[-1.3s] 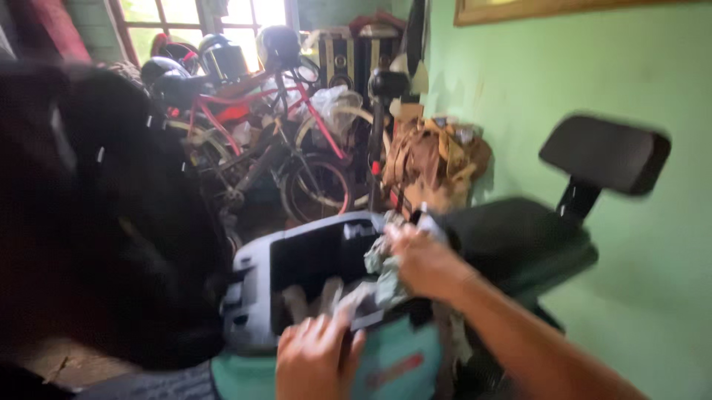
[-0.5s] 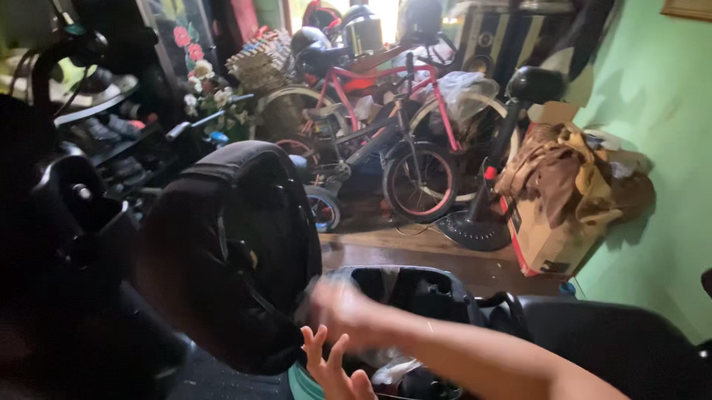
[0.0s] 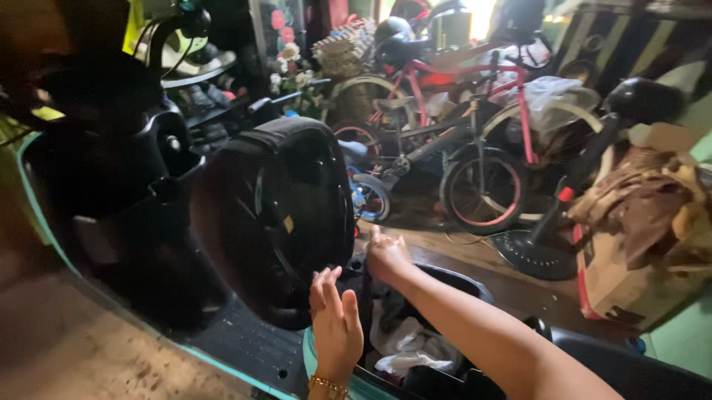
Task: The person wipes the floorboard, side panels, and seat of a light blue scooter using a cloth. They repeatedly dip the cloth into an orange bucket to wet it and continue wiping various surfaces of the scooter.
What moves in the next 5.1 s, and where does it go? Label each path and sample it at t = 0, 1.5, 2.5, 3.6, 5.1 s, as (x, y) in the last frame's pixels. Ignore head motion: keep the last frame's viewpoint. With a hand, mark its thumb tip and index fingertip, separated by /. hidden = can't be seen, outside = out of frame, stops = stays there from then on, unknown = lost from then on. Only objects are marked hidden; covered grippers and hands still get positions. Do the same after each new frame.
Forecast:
grey-green cleaning cloth: (382, 293) (458, 274) (640, 376) (567, 383) (693, 350)
left hand: (348, 291)/(336, 268) (354, 282)/(348, 266) (498, 395)/(499, 376) (532, 349)/(513, 315) outside/(617, 356)
right hand: (366, 249)/(372, 228) (456, 295)/(490, 293) outside/(636, 362) outside/(545, 376) (709, 361)/outside

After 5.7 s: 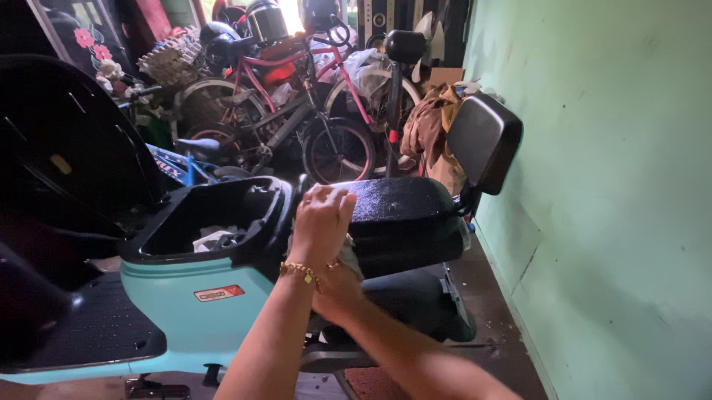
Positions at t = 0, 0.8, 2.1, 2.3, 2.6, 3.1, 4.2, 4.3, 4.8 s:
grey-green cleaning cloth: (348, 258) (321, 256) (264, 208) (276, 250) (301, 280) (305, 255) (434, 255) (441, 240) (360, 217)
left hand: (351, 197)/(345, 189) (296, 202)/(295, 193) (208, 202)/(212, 188) (227, 216)/(230, 202) (252, 237)/(249, 226) (282, 261)/(273, 246) (279, 266)/(270, 247) (279, 263)/(269, 245) (299, 256)/(284, 235)
right hand: (303, 276)/(304, 251) (311, 286)/(298, 267) (237, 233)/(256, 202) (255, 279)/(270, 246) (312, 302)/(304, 281) (305, 284)/(296, 268) (420, 274)/(410, 256) (422, 257)/(419, 234) (361, 228)/(366, 217)

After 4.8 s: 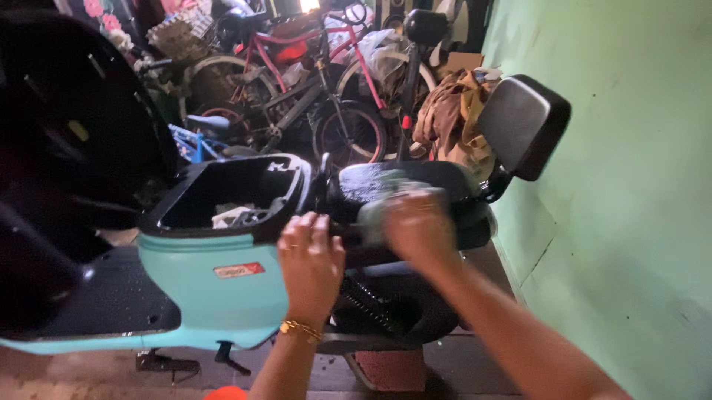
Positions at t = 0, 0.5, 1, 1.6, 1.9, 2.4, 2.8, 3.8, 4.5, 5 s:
grey-green cleaning cloth: (392, 202) (332, 167) (453, 172) (471, 224) (466, 219) (483, 223) (418, 173) (495, 118) (506, 123) (524, 81)
left hand: (334, 238)/(320, 216) (357, 208)/(343, 182) (382, 212)/(370, 194) (456, 188)/(448, 181) (458, 181)/(451, 176) (459, 179)/(452, 176) (412, 171)/(407, 167) (430, 179)/(421, 172) (424, 167)/(419, 156) (515, 124)/(501, 106)
right hand: (393, 213)/(398, 203) (344, 193)/(347, 184) (458, 176)/(464, 179) (476, 236)/(479, 225) (467, 193)/(457, 190) (483, 215)/(477, 211) (425, 179)/(424, 173) (489, 166)/(489, 152) (517, 111)/(503, 105) (543, 84)/(525, 69)

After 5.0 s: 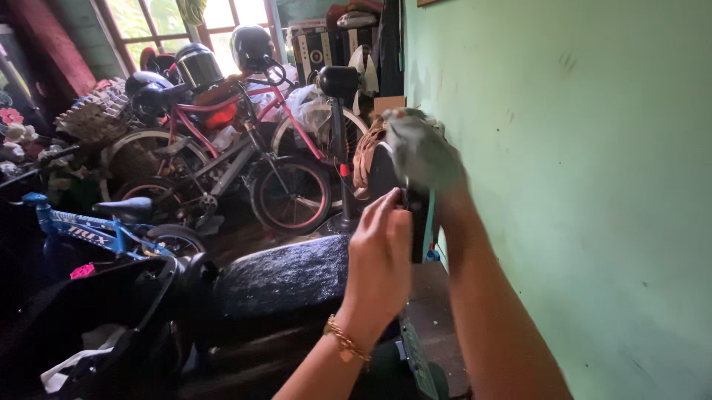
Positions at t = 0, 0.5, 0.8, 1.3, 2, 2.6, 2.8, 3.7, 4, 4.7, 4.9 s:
grey-green cleaning cloth: (421, 150) (448, 268) (372, 283) (285, 339) outside outside outside (160, 377) outside outside outside
left hand: (400, 216)/(388, 190) (417, 241)/(404, 217) (279, 289)/(282, 271) (182, 356)/(182, 339) outside outside outside (206, 370)/(133, 371) outside outside/(126, 380) (35, 398)/outside
right hand: (439, 153)/(420, 137) (447, 265)/(437, 259) (370, 310)/(380, 295) (280, 365)/(273, 346) outside/(184, 371) outside outside (280, 340)/(277, 320) (273, 339)/(270, 312) (278, 339)/(271, 317) (289, 344)/(284, 319)

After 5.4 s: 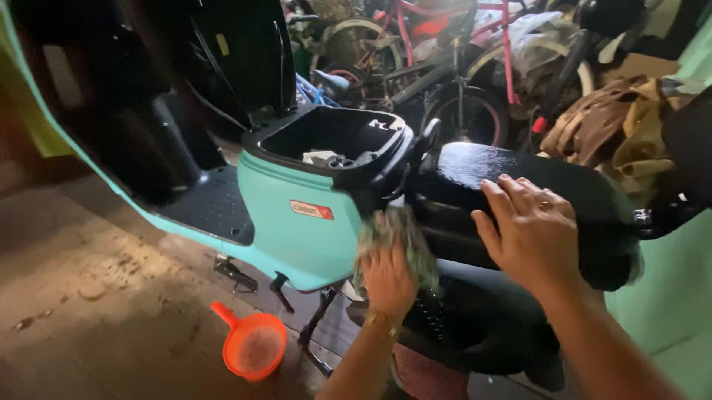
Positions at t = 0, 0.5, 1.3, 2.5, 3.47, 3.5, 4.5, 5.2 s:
grey-green cleaning cloth: (398, 244) (380, 186) (271, 226) (264, 185) (281, 220) (282, 221) (236, 244) (220, 224)
left hand: (405, 261)/(390, 229) (380, 200)/(362, 169) (271, 206)/(260, 194) (274, 194)/(245, 165) (303, 245)/(275, 210) (312, 248)/(282, 213) (259, 247)/(240, 238) (243, 224)/(232, 215)
right hand: (477, 214)/(487, 185) (536, 219)/(548, 184) (458, 237)/(467, 203) (358, 262)/(353, 239) (313, 238)/(311, 223) (318, 238)/(312, 225) (319, 236)/(317, 218) (325, 231)/(324, 207)

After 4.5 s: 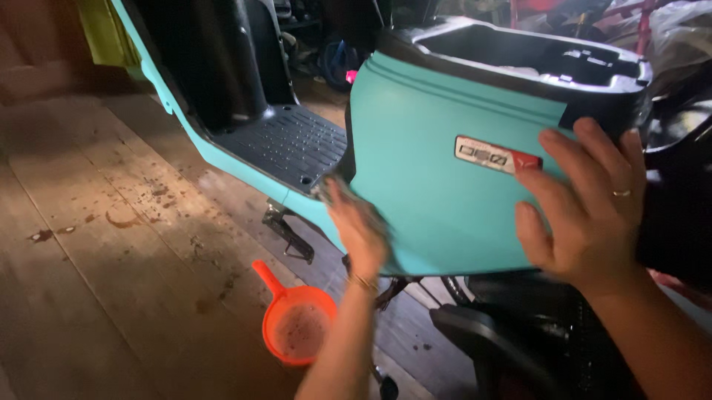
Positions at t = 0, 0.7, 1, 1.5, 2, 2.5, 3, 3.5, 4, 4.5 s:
grey-green cleaning cloth: (337, 191) (334, 157) (472, 270) (536, 245) (598, 176) (626, 214) (380, 259) (429, 271) (396, 276) (455, 309)
left hand: (364, 202)/(345, 185) (362, 165)/(354, 148) (513, 290)/(485, 255) (579, 268)/(630, 245) (635, 223)/(623, 159) (616, 273)/(673, 232) (377, 283)/(403, 268) (436, 285)/(443, 272) (405, 273)/(378, 261) (466, 321)/(442, 298)
right hand: (528, 198)/(530, 169) (533, 194)/(540, 157) (585, 188)/(578, 155) outside outside outside (594, 306)/(591, 299) (569, 310)/(569, 299) (524, 311)/(522, 297) (587, 334)/(582, 318)

